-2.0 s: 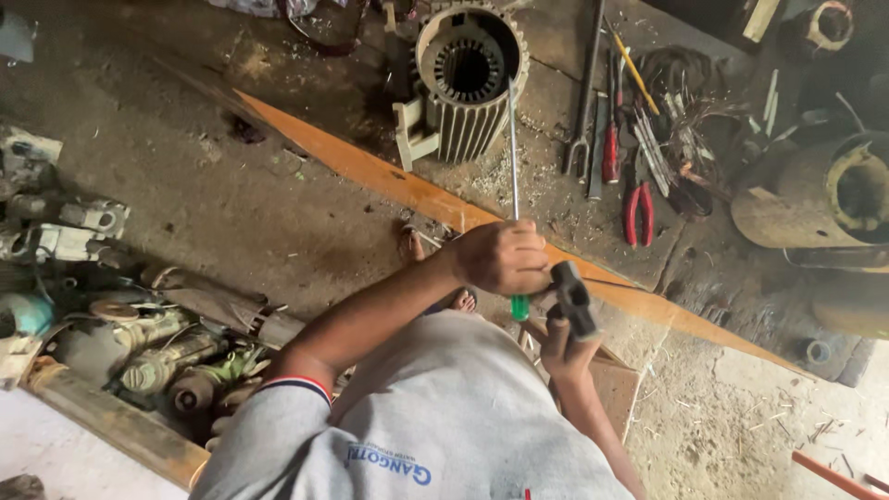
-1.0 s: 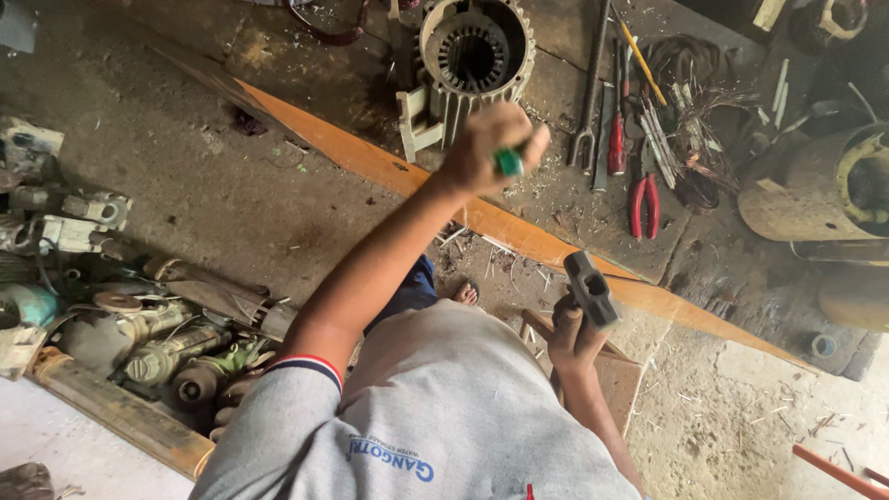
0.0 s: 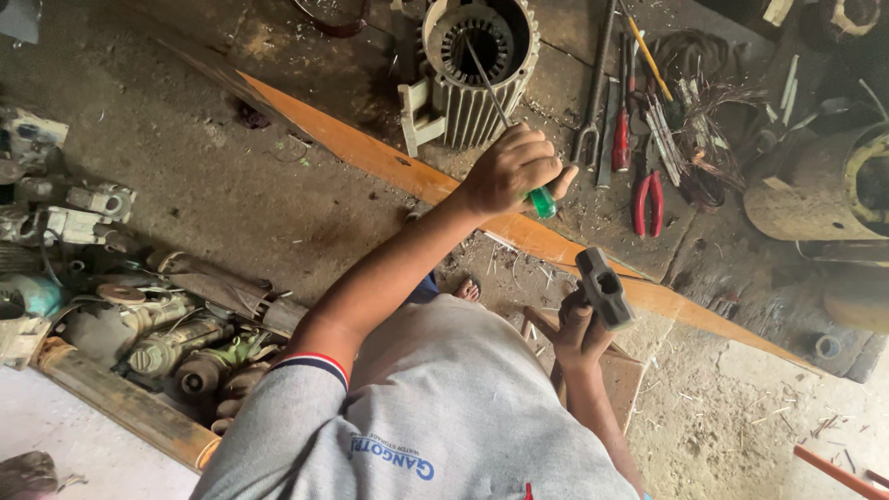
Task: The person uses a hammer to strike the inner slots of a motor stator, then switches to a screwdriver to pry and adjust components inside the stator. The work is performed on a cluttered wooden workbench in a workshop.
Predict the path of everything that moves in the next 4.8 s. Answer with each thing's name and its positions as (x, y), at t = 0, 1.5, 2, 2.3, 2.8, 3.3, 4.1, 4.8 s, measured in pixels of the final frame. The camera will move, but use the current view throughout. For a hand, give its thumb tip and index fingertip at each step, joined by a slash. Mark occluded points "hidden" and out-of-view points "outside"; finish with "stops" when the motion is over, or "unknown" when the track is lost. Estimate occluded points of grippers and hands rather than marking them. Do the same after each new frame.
metal hammer: (596, 304) (580, 292) (591, 301) (597, 304) (549, 217) (498, 152) (472, 152) (472, 152)
long green-handled screwdriver: (508, 132) (501, 128) (502, 129) (519, 144) (468, 169) (473, 167) (469, 167) (563, 111)
left hand: (572, 175)/(548, 175) (574, 172)/(548, 172) (568, 168)/(540, 170) (574, 220)/(550, 215) (518, 242)/(499, 246) (515, 205)/(524, 228) (362, 69)/(367, 46) (352, 66)/(360, 58)
right hand: (581, 308)/(581, 286) (567, 286)/(564, 276) (574, 304)/(575, 282) (578, 298)/(579, 275) (548, 227)/(556, 206) (494, 241)/(520, 195) (503, 212)/(526, 187) (674, 78)/(625, 71)

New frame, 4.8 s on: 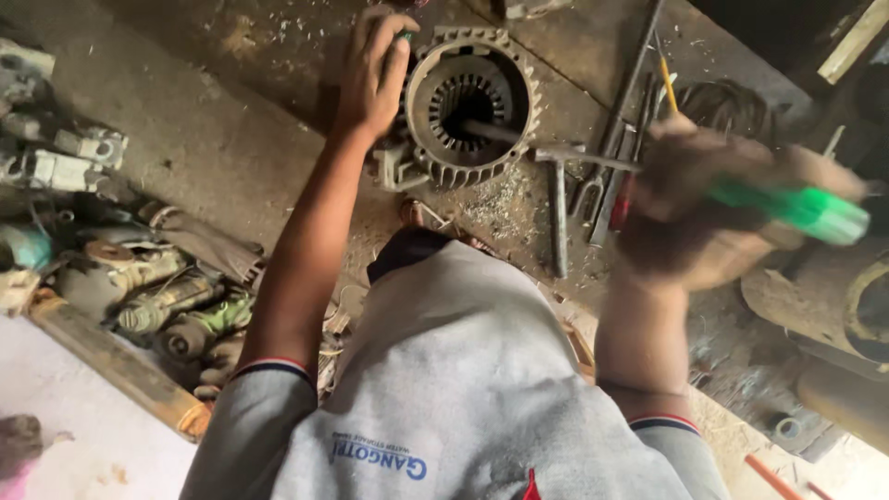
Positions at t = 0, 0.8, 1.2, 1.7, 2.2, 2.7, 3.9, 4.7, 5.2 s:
long green-handled screwdriver: (660, 174) (694, 204) (709, 209) (741, 204) (724, 201) (702, 224) (697, 217) (655, 224) (657, 227)
left hand: (402, 40)/(409, 26) (435, 91)/(418, 77) (476, 68)/(463, 50) (479, 76)/(470, 62) (477, 74)/(468, 65) (475, 73)/(468, 64) (473, 70)/(466, 65) stops
right hand: (807, 179)/(749, 153) (872, 331)/(798, 236) (855, 273)/(776, 247) outside/(883, 237) outside/(823, 221) (888, 339)/(837, 253) (793, 253)/(725, 219) (801, 294)/(710, 261) (835, 314)/(746, 255)

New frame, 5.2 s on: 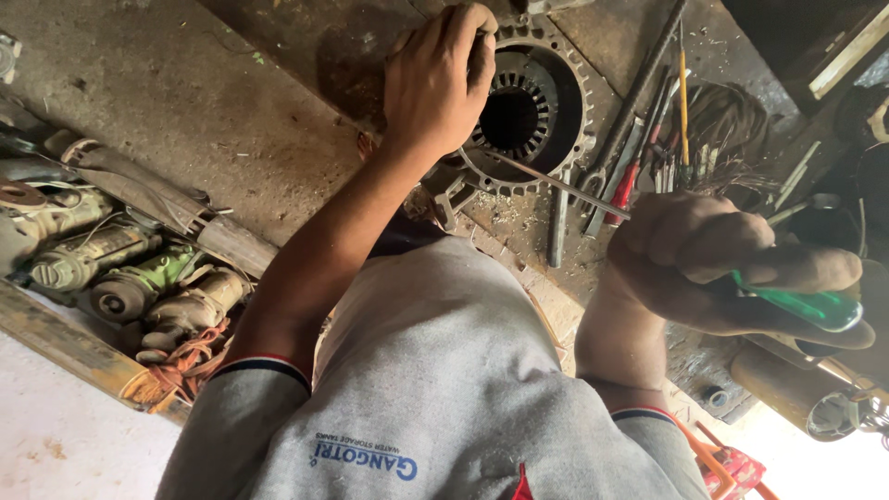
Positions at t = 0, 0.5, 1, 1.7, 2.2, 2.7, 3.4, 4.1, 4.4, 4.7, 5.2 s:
long green-handled screwdriver: (664, 232) (688, 242) (807, 344) (544, 338) (627, 265) outside (825, 396) (738, 301) outside hidden (688, 197)
left hand: (489, 32)/(484, 27) (494, 34)/(491, 27) (501, 40)/(499, 31) (505, 45)/(503, 28) (497, 33)/(493, 23) (504, 26)/(500, 16) (505, 48)/(502, 40) (506, 55)/(502, 44) (506, 58)/(503, 51) (504, 61)/(503, 51) (496, 57)/(498, 48)
right hand: (830, 337)/(755, 271) (825, 314)/(744, 250) (799, 214)/(721, 171) (525, 178)/(492, 172) (662, 72)/(547, 69) (666, 189)/(647, 136) (653, 143)/(675, 136) (608, 158)/(619, 152) (669, 147)/(639, 151) (700, 105)/(677, 110) (596, 156)/(623, 145)

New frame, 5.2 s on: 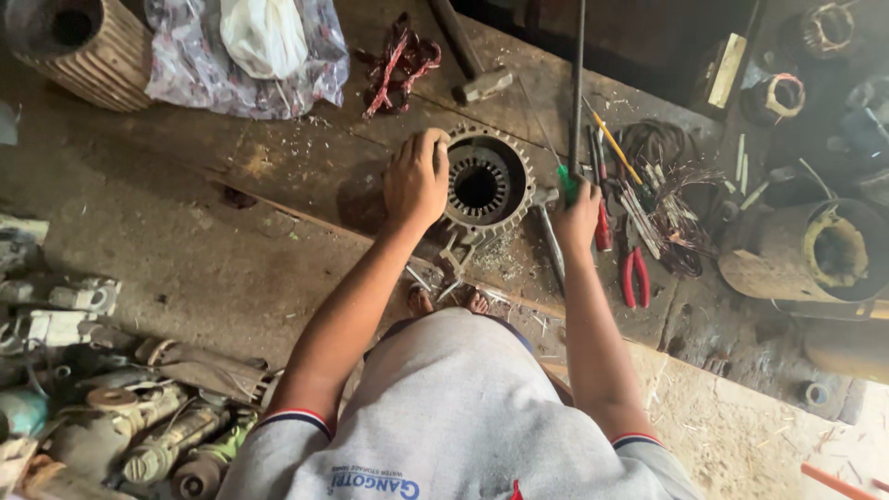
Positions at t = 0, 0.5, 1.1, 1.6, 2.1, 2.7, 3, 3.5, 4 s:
long green-handled screwdriver: (550, 146) (521, 152) stops
long green-handled screwdriver: hidden hidden hidden (485, 63) (652, 95) (625, 187) (628, 183) (556, 162) (491, 166)
right hand: (561, 192)/(577, 176) (550, 223)/(557, 211) (564, 168)/(579, 152) (482, 81)/(501, 44) (646, 111)/(679, 101) (754, 200)/(696, 150) (754, 182)/(691, 137) (622, 140)/(581, 110) (501, 174)/(482, 157)

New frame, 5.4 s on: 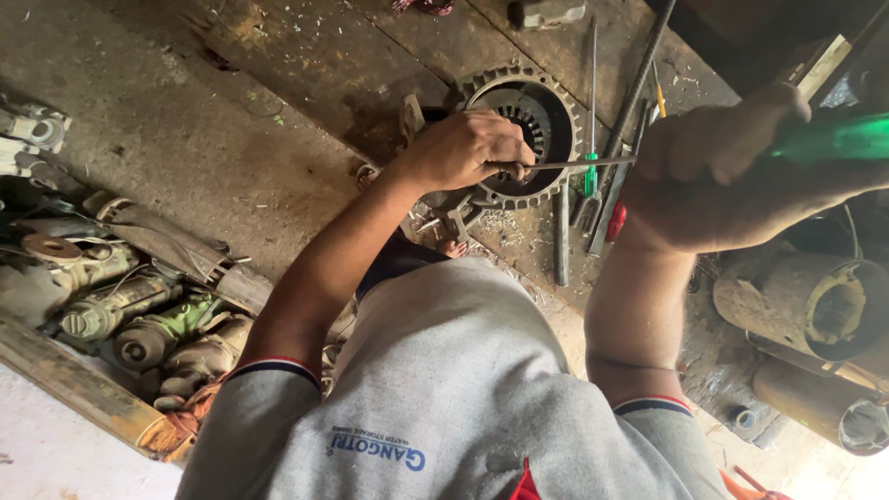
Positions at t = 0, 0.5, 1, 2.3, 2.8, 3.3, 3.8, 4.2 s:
long green-handled screwdriver: (708, 153) (705, 157) (676, 90) (698, 156) (698, 157) (692, 160) (686, 110) (547, 145)
left hand: (520, 163)/(530, 160) (519, 164)/(529, 159) (520, 158)/(509, 149) (519, 174)/(522, 168) (524, 171)/(522, 168) (520, 164)/(522, 165) (521, 158)/(515, 156) (507, 142)/(520, 130)
right hand: (802, 155)/outside (768, 173)/outside (738, 90)/(687, 36) (876, 179)/(810, 80) (869, 193)/(803, 89) (858, 190)/(785, 100) (810, 130)/(706, 75) (605, 159)/(547, 130)

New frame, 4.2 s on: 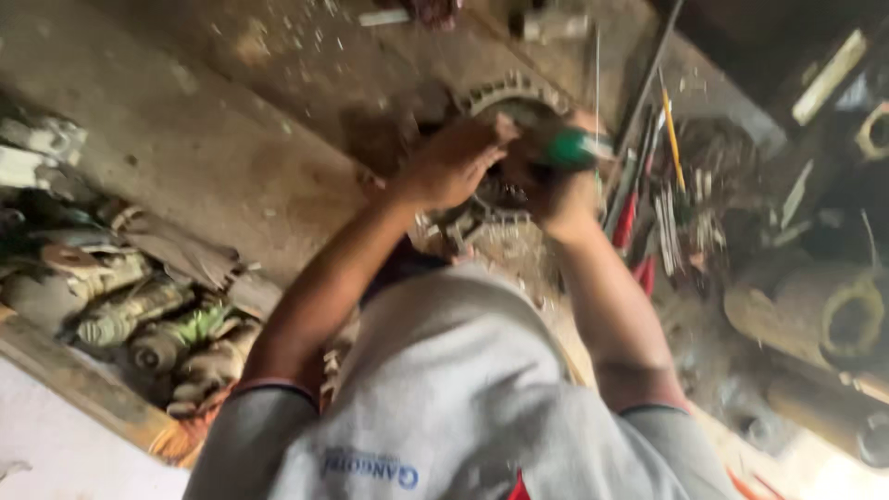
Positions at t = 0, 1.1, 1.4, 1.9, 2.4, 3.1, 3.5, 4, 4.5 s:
long green-handled screwdriver: (549, 150) (719, 242) (695, 267) (688, 200) (761, 170) (598, 58) (667, 24) (614, 21) hidden
left hand: (509, 144)/(523, 132) (520, 157)/(532, 150) (493, 109)/(500, 83) (483, 105)/(491, 79) (537, 113)/(558, 100) (532, 87)/(550, 84) (535, 90)/(547, 85) (545, 103)/(543, 83) (528, 80)/(544, 58)
right hand: (608, 166)/(550, 134) (868, 314)/outside (805, 336)/(777, 262) (739, 226)/(674, 178) outside/(871, 166) (676, 31)/outside (682, 2)/outside outside unknown

